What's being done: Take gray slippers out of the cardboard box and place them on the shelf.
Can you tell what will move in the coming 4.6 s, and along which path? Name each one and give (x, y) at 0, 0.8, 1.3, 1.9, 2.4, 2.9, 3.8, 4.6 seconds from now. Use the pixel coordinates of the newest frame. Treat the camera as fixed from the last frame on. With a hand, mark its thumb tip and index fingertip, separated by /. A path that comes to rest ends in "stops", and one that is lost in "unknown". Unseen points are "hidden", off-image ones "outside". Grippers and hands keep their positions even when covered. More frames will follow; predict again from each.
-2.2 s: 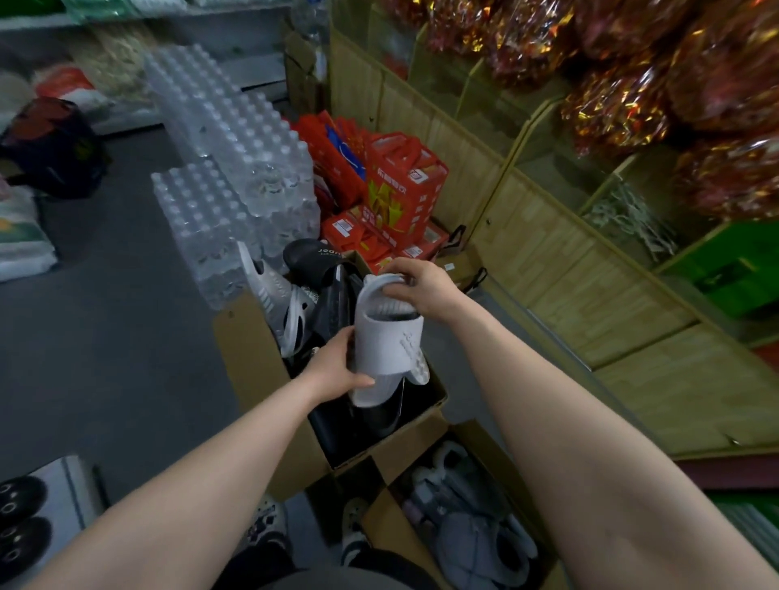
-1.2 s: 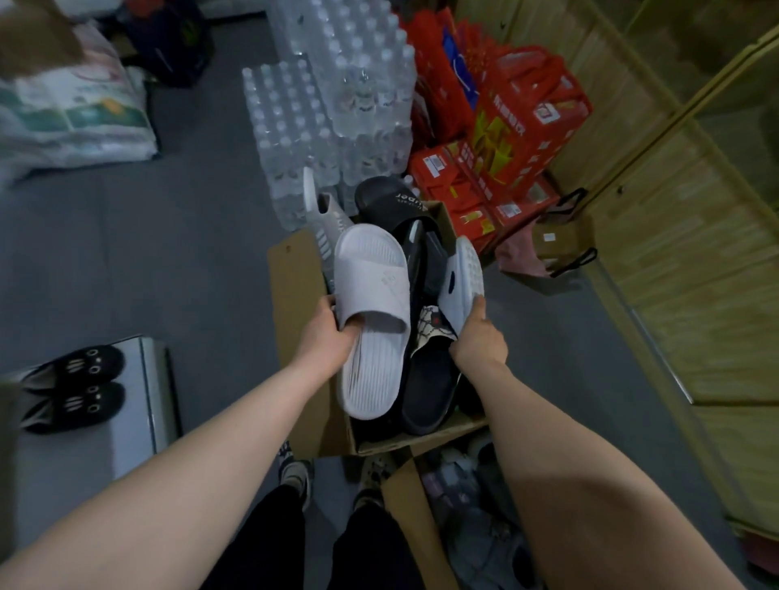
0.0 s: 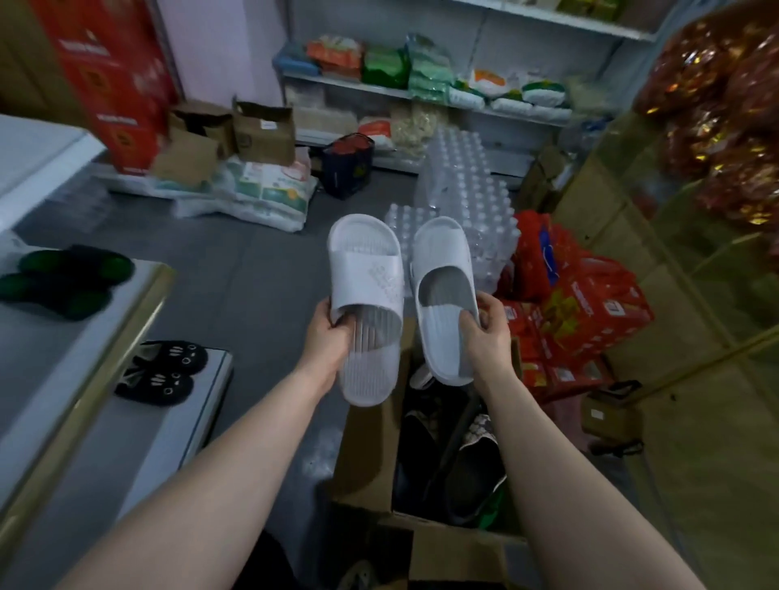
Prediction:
gray slipper with embossed lettering: (368, 307) (301, 301) (395, 366) (385, 358) (352, 317) (345, 311) (365, 336) (410, 371)
plain gray slipper with side slot: (444, 298) (369, 305) (497, 442) (474, 445) (465, 462) stops
gray slipper with embossed lettering: (430, 314) (430, 314) (430, 314) (430, 314) (425, 301) (421, 282) (466, 308) (476, 373)
left hand: (352, 310)/(349, 301) (294, 307)/(286, 299) (391, 367)/(385, 360) (382, 359)/(374, 352) (345, 313)/(343, 307) (341, 302)/(335, 295) (346, 324)/(344, 324) (389, 364)/(388, 347)
right hand: (463, 312)/(473, 295) (391, 331)/(408, 300) (514, 465)/(529, 434) (476, 399)/(518, 400) (421, 303)/(434, 291) (426, 273)/(432, 265) (494, 338)/(488, 303) (485, 377)/(492, 348)

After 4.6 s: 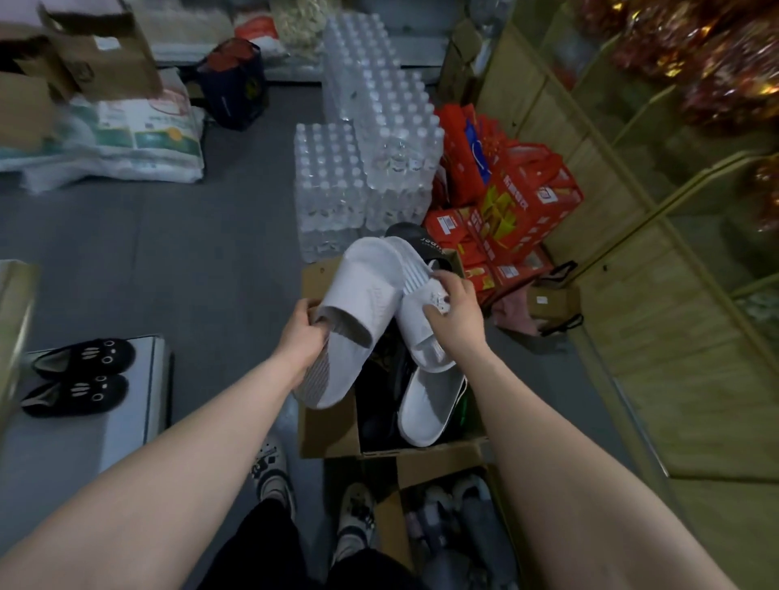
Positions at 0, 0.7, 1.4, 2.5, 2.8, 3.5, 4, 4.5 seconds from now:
gray slipper with embossed lettering: (351, 320) (371, 325) (379, 319) (16, 391) outside outside outside outside
gray slipper with embossed lettering: (421, 304) (428, 284) (423, 280) (82, 313) (31, 355) outside outside outside
left hand: (325, 318)/(321, 299) (358, 318)/(345, 317) (376, 322)/(350, 308) outside outside outside outside outside
right hand: (430, 307)/(433, 275) (420, 326)/(422, 309) (438, 330)/(444, 317) (129, 331)/(129, 308) (73, 376)/(82, 350) outside outside outside

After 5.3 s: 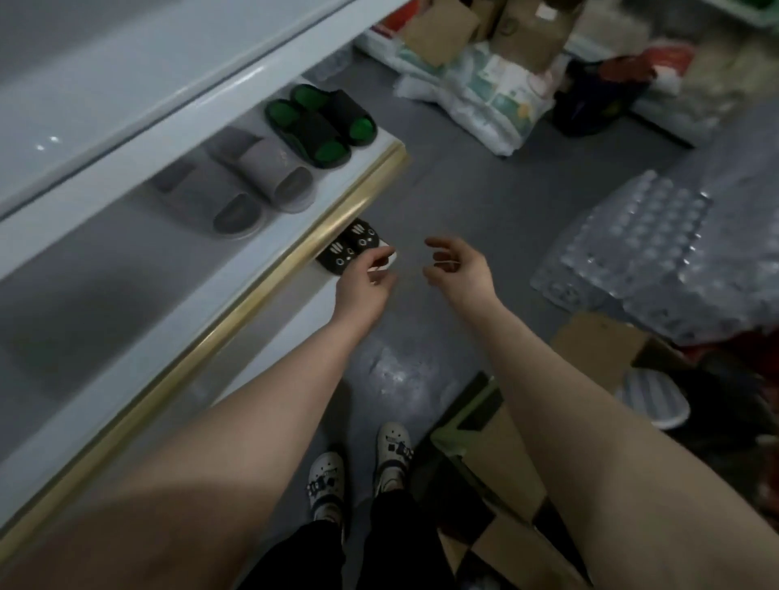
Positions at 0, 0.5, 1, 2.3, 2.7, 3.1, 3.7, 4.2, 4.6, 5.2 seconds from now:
plain gray slipper with side slot: outside outside outside (663, 364) (641, 355) (706, 373) (721, 504) (715, 521) (724, 503) (766, 547)
plain gray slipper with side slot: (654, 397) (654, 397) (654, 397) (668, 419) (666, 405) outside (681, 569) (662, 577) (662, 577) outside
left hand: (394, 274)/(393, 249) (529, 401)/(540, 376) (669, 521)/(689, 504) (629, 357)/(625, 333) (608, 349)/(605, 325) (647, 353)/(652, 332) (672, 451)/(686, 443) (664, 474)/(690, 465) (666, 457)/(690, 453) (704, 568)/(656, 531)
right hand: (426, 269)/(426, 243) (588, 421)/(593, 392) outside (706, 437)/(717, 438) (680, 430)/(693, 407) outside outside (738, 541)/(777, 526) (716, 519)/(743, 469) (772, 559)/outside

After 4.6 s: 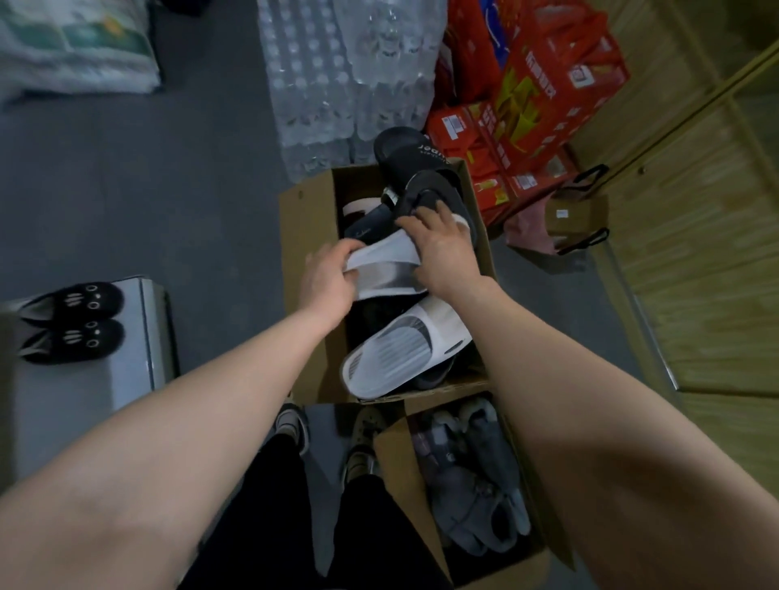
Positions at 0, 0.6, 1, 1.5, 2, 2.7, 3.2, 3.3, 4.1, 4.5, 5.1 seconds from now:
plain gray slipper with side slot: (392, 264) (435, 263) (485, 252) (445, 286) (448, 280) (140, 463) outside outside outside outside outside
plain gray slipper with side slot: (408, 347) (425, 348) (387, 299) (382, 296) (376, 293) (79, 500) outside outside outside outside outside
left hand: (353, 267)/(363, 247) (429, 310)/(406, 312) (408, 296)/(409, 264) (393, 316)/(354, 265) (385, 334)/(346, 290) (127, 502)/(63, 471) outside outside outside outside outside
right hand: (418, 268)/(403, 218) (446, 265)/(486, 245) (497, 225)/(516, 251) (427, 298)/(463, 269) (444, 307)/(464, 280) (183, 444)/(223, 377) outside outside outside outside outside

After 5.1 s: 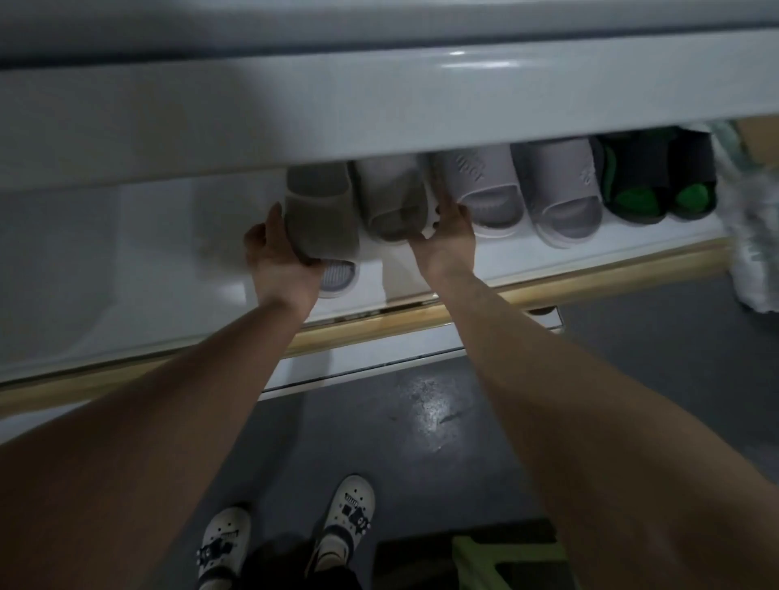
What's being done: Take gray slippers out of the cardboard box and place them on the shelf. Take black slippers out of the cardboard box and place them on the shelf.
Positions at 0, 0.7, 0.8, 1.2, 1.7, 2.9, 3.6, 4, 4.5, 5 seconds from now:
plain gray slipper with side slot: (393, 195) (385, 178) stops
left hand: (329, 256)/(279, 206) (383, 415)/(376, 340) (411, 489)/(410, 400) outside outside outside outside outside outside outside
right hand: (411, 229)/(436, 180) (483, 462)/(519, 404) (519, 553)/(571, 488) outside outside outside outside outside outside outside

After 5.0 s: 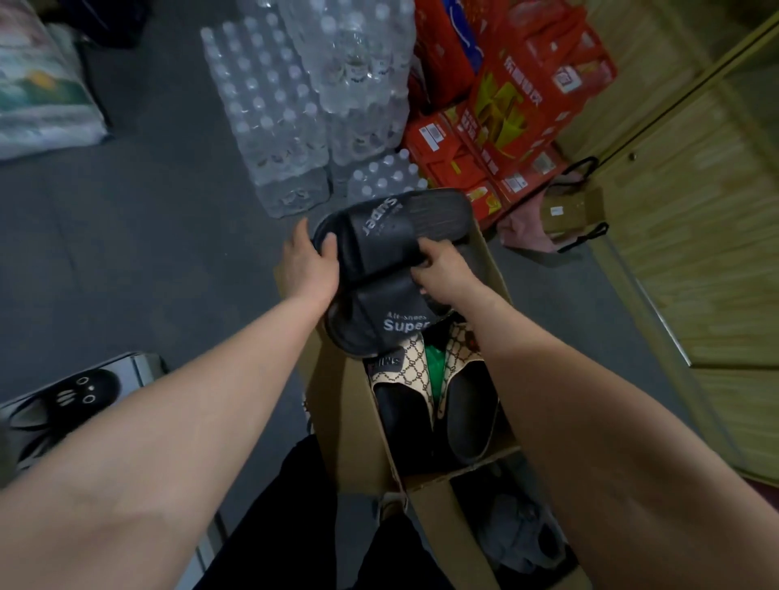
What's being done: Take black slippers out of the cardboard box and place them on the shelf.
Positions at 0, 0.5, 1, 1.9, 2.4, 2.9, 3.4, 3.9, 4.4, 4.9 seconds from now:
black slipper with Super logo: (396, 311) (428, 339) (429, 349) (404, 364) (390, 375) (228, 542) outside outside outside outside
black slipper with Super logo: (392, 231) (384, 290) (363, 325) (328, 357) (304, 384) (143, 581) outside outside outside outside
left hand: (327, 233)/(301, 218) (336, 319)/(329, 294) (342, 382)/(329, 355) (331, 415)/(297, 396) (322, 438)/(291, 421) outside outside outside outside outside
right hand: (409, 270)/(405, 251) (466, 332)/(485, 306) (416, 391)/(461, 376) (419, 382)/(433, 332) (407, 385)/(416, 369) (298, 512)/(304, 477) outside outside outside outside

